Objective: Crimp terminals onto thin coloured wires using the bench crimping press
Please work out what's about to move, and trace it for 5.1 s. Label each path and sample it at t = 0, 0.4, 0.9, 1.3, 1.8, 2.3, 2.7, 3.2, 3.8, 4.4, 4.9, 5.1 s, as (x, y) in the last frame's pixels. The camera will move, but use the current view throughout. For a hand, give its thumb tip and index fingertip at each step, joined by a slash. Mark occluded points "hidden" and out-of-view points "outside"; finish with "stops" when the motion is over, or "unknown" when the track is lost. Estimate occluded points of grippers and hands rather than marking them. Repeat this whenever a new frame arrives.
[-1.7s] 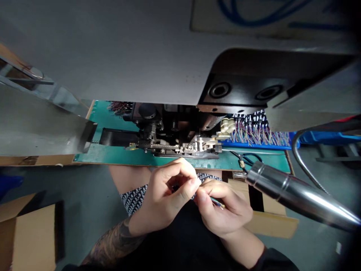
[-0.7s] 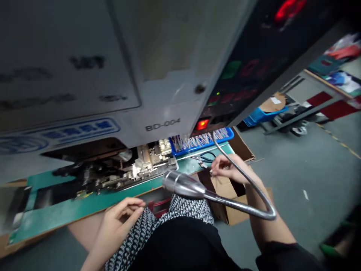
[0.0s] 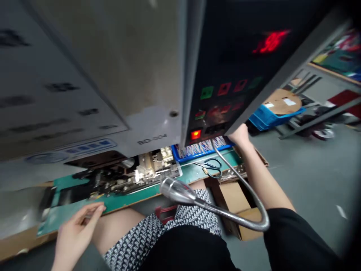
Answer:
coloured wire harness with connector: hidden hidden hidden hidden (136, 217) (143, 210) (145, 207) (145, 203) (151, 193) stops

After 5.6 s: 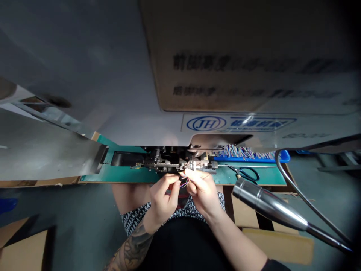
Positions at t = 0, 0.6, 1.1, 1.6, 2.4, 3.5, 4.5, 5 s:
coloured wire harness with connector: (183, 181) (182, 190) (183, 179) (182, 176) (182, 188) (182, 177) (184, 176) (185, 180)
left hand: (176, 180)/(181, 180) (177, 190)/(179, 197) (176, 182)/(180, 186) (175, 179)/(178, 181) (179, 187)/(176, 197) (173, 181)/(179, 178) (177, 178)/(181, 178) (177, 184)/(182, 183)
right hand: (185, 169)/(188, 185) (185, 198)/(181, 188) (190, 175)/(189, 182) (188, 167)/(188, 180) (186, 189)/(186, 193) (184, 173)/(183, 178) (190, 168)/(190, 178) (190, 177)/(188, 179)

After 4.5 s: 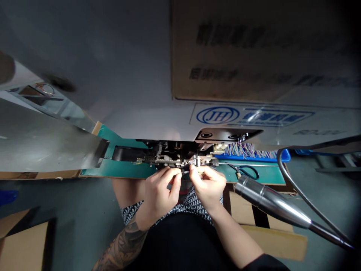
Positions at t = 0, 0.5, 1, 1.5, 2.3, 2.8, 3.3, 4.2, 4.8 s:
coloured wire harness with connector: (185, 172) (186, 177) (181, 188) (185, 189) (183, 175) (183, 174) (188, 191) hidden hidden
left hand: (178, 174)/(181, 175) (177, 180)/(183, 180) (175, 186)/(178, 192) (181, 192)/(185, 183) (175, 177)/(179, 172) (174, 176)/(179, 171) (182, 193)/(183, 198) unknown
right hand: (191, 165)/(191, 175) (191, 174)/(189, 176) (187, 191)/(182, 189) (193, 186)/(188, 188) (190, 164)/(192, 180) (190, 163)/(191, 178) (193, 187)/(192, 177) (278, 142)/(279, 140) unknown

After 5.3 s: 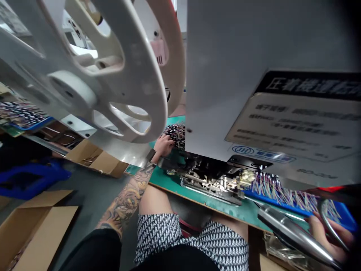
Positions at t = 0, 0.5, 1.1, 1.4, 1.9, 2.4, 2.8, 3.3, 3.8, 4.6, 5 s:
coloured wire harness with connector: hidden (172, 195) (201, 202) (207, 199) (209, 193) (208, 194) (207, 194) (207, 193) (205, 197) (206, 194) (208, 193)

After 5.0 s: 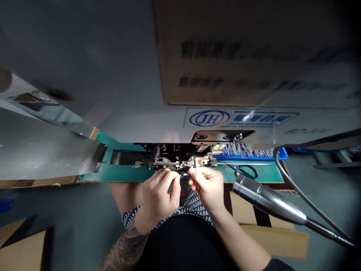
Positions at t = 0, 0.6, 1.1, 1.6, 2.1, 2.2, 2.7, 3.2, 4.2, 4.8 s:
coloured wire harness with connector: (183, 175) (181, 175) (182, 182) (183, 173) (182, 173) (183, 174) (184, 178) (183, 182) (183, 180) (184, 174)
left hand: (176, 178)/(179, 182) (173, 179)/(178, 179) (174, 181)/(174, 190) (175, 176)/(179, 178) (175, 175)/(178, 177) (175, 176)/(178, 179) (176, 180)/(179, 186) (177, 183)/(181, 188) (176, 180)/(176, 190) (176, 174)/(179, 180)
right hand: (189, 167)/(189, 180) (186, 168)/(186, 180) (187, 183)/(184, 186) (189, 166)/(190, 178) (188, 167)/(189, 176) (188, 168)/(188, 177) (189, 172)/(191, 178) (186, 182)/(187, 181) (187, 178)/(186, 182) (188, 163)/(188, 180)

